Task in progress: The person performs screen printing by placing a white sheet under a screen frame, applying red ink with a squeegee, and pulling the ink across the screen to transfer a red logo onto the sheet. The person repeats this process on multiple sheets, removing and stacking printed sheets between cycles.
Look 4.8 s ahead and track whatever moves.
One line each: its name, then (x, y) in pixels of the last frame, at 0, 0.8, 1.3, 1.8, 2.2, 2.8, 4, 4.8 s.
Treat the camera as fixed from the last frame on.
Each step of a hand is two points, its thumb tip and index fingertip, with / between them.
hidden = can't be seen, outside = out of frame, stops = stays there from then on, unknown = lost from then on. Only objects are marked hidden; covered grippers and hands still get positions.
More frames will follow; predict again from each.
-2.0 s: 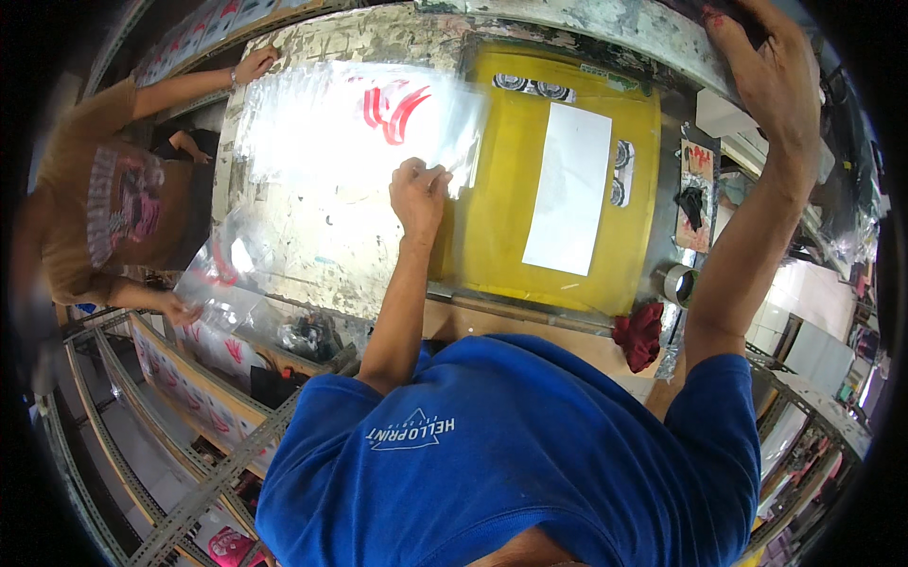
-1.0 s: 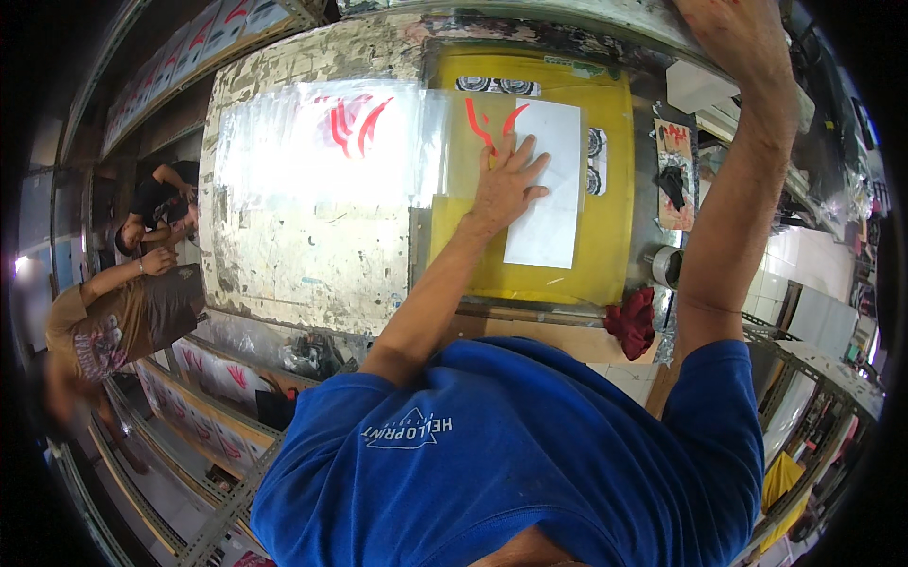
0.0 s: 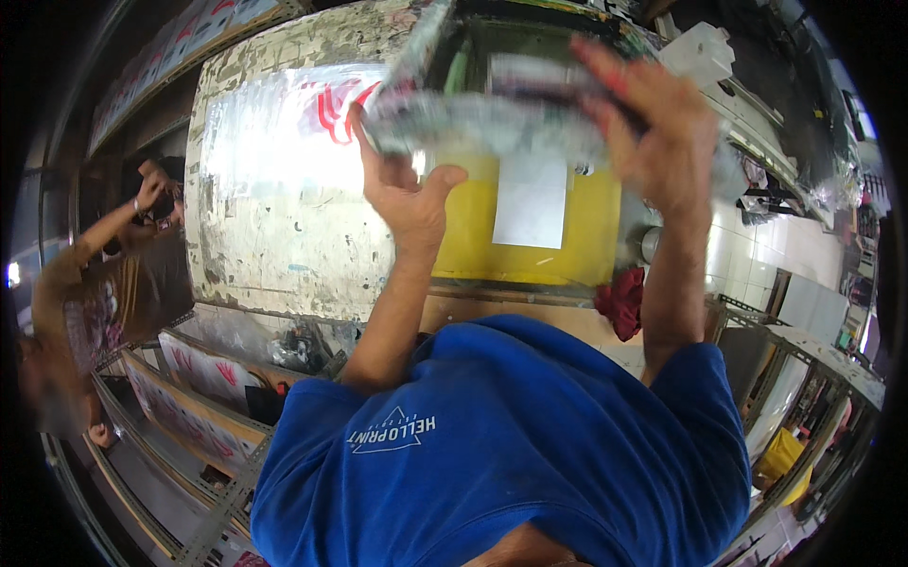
ink-stained screen printing frame: (539, 78) (530, 116) (522, 120) (496, 74) (511, 14) outside outside outside
ink-stained squeegee: (560, 88) (544, 77) (536, 18) (587, 109) outside outside outside outside
clear plastic sheet with red logo: (322, 210) (93, 434) (93, 434) (93, 434) (93, 434) (93, 434) hidden hidden
clear plastic sheet with red logo: hidden hidden hidden (310, 138) (351, 128) (436, 148) (478, 124) (479, 128)
left hand: (469, 166)/(392, 113) (454, 239)/(424, 207) (462, 238)/(424, 208) (459, 166)/(392, 125) (410, 175)/(398, 161) (481, 183)/(466, 151) (492, 144)/(473, 106) (319, 140)/(289, 130)
right hand: (600, 102)/(583, 44) (542, 93)/(528, 53) (556, 28)/(545, 1) (619, 127)/(602, 64) outside outside outside outside

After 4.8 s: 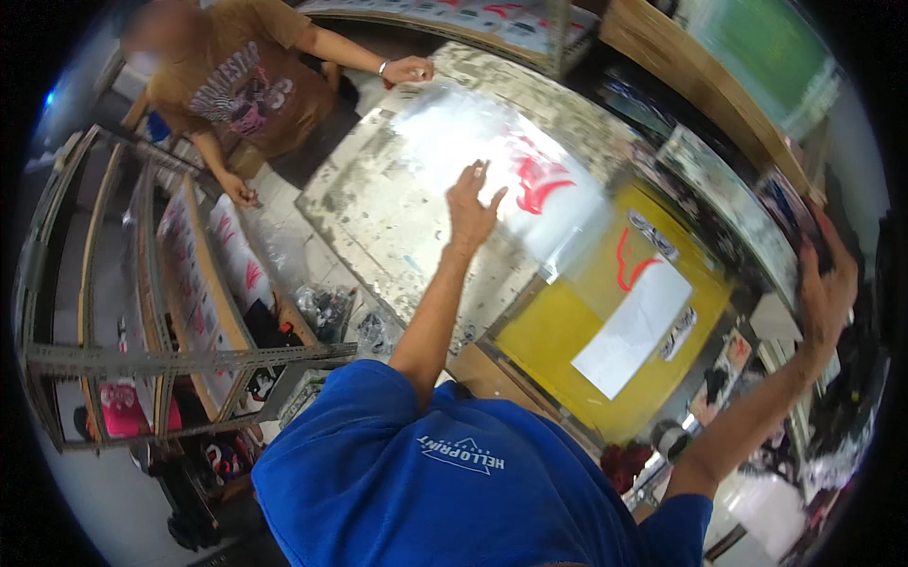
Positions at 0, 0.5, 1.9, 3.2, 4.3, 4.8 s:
ink-stained screen printing frame: (724, 198) (732, 209) (660, 286) (672, 278) hidden hidden
ink-stained squeegee: (794, 213) (779, 198) (636, 344) (675, 314) hidden hidden
clear plastic sheet with red logo: (631, 276) (628, 274) hidden hidden (646, 287) (558, 211)
left hand: (509, 193)/(492, 165) (618, 315)/(628, 283) (548, 332)/(546, 288) (554, 301)/(546, 273) (571, 267)/(563, 265) (469, 206)/(468, 207)
right hand: (807, 239)/(816, 207) (798, 231)/(806, 199) (630, 350)/(647, 316) (688, 335)/(699, 294) unknown

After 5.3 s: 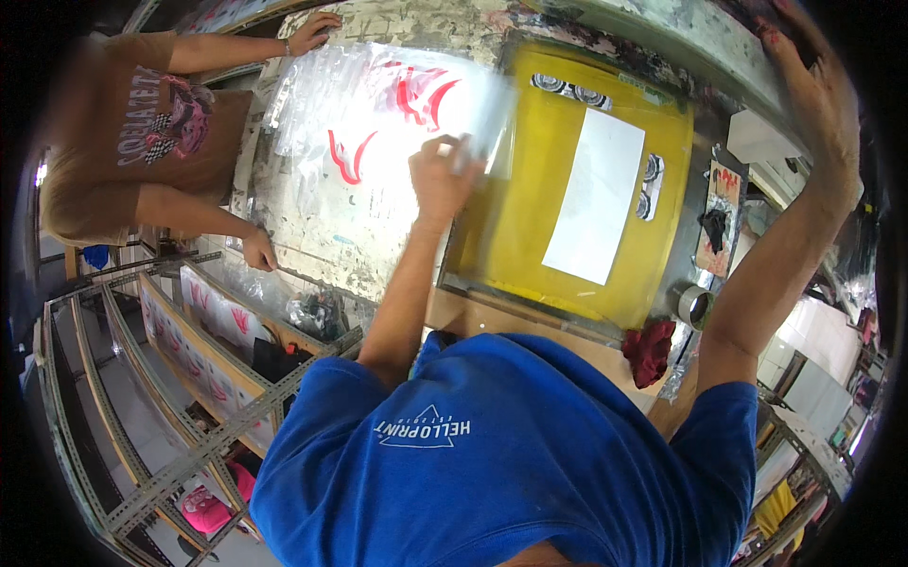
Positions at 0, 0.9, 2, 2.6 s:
ink-stained screen printing frame: hidden (691, 43) (620, 138) (601, 152)
ink-stained squeegee: hidden hidden (627, 186) (612, 137)
clear plastic sheet with red logo: (437, 113) (556, 145) hidden hidden
left hand: (462, 159)/(451, 141) (575, 187)/(579, 154) (529, 219)/(489, 171) (506, 250)/(483, 211)

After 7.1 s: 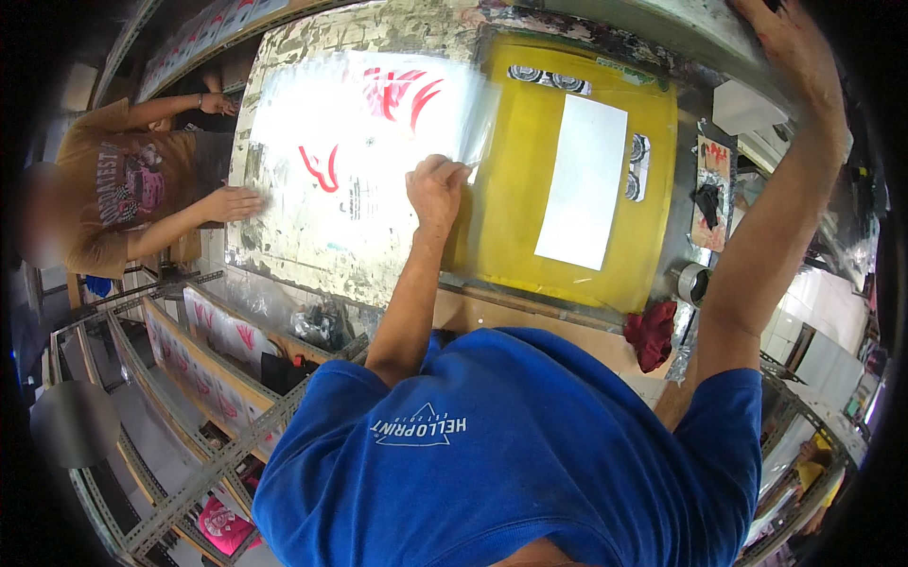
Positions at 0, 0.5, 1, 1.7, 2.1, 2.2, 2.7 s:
ink-stained screen printing frame: hidden (669, 29) (671, 28) (618, 46) (592, 131) (589, 131) (582, 138)
ink-stained squeegee: hidden hidden hidden hidden (598, 189) (587, 207) (604, 81)
clear plastic sheet with red logo: (423, 113) (507, 146) (541, 138) (554, 140) stops
left hand: (464, 169)/(457, 163) (537, 184)/(532, 153) (566, 166)/(565, 133) (560, 140)/(520, 84) (505, 231)/(473, 189) (503, 233)/(472, 196) (498, 243)/(472, 205)

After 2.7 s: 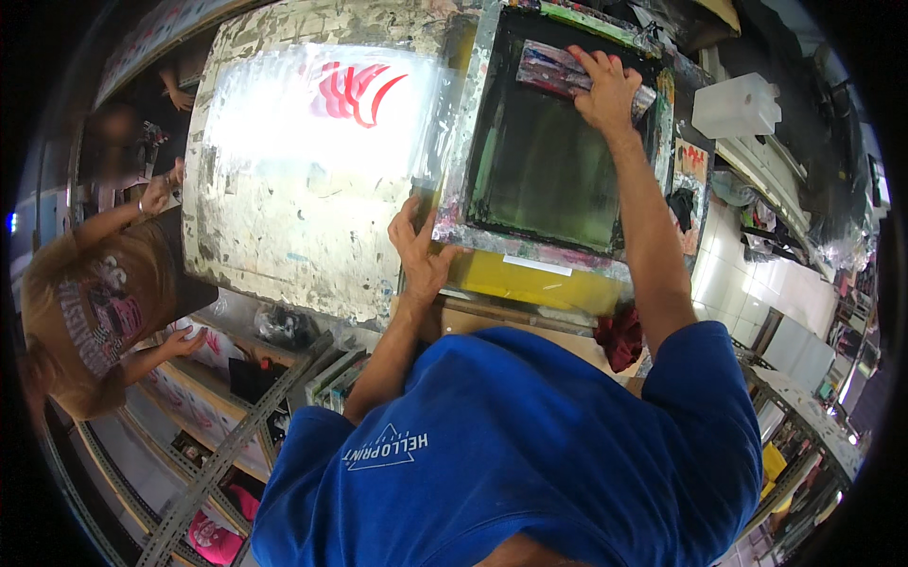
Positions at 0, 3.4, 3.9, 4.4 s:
ink-stained screen printing frame: (556, 139) hidden hidden (673, 41)
clear plastic sheet with red logo: hidden (492, 147) (521, 138) (521, 140)
left hand: (465, 247)/(438, 209) (511, 194)/(507, 157) (531, 177)/(532, 138) (538, 160)/(533, 116)

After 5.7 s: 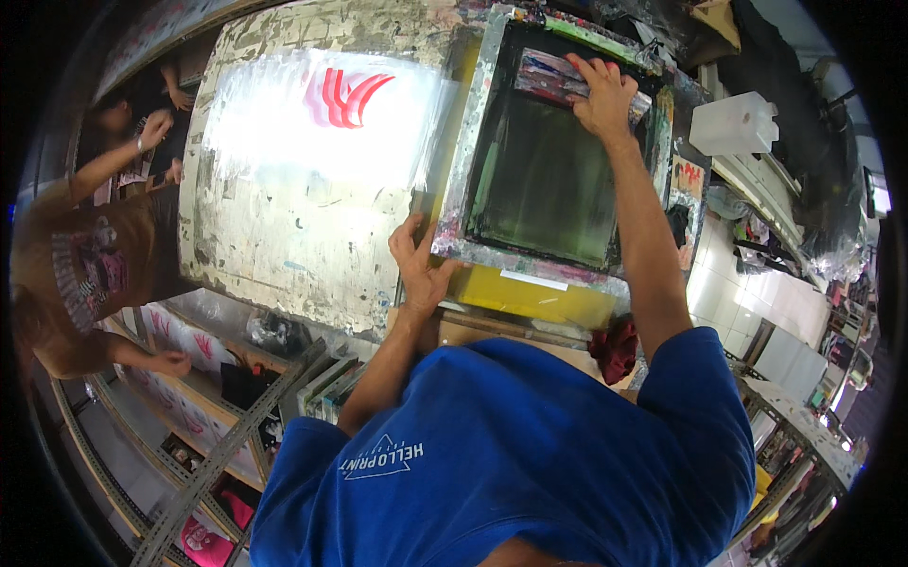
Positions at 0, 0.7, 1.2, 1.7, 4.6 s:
ink-stained screen printing frame: (556, 153) (566, 150) (623, 69) (670, 53) hidden
ink-stained squeegee: (579, 85) (591, 141) hidden hidden hidden
left hand: (464, 261)/(436, 225) (458, 253)/(425, 220) (436, 130)/(400, 112) (442, 157)/(431, 160) (555, 186)/(556, 145)
right hand: (573, 93)/(567, 55) (602, 156)/(609, 102) (754, 95)/(730, 5) unknown

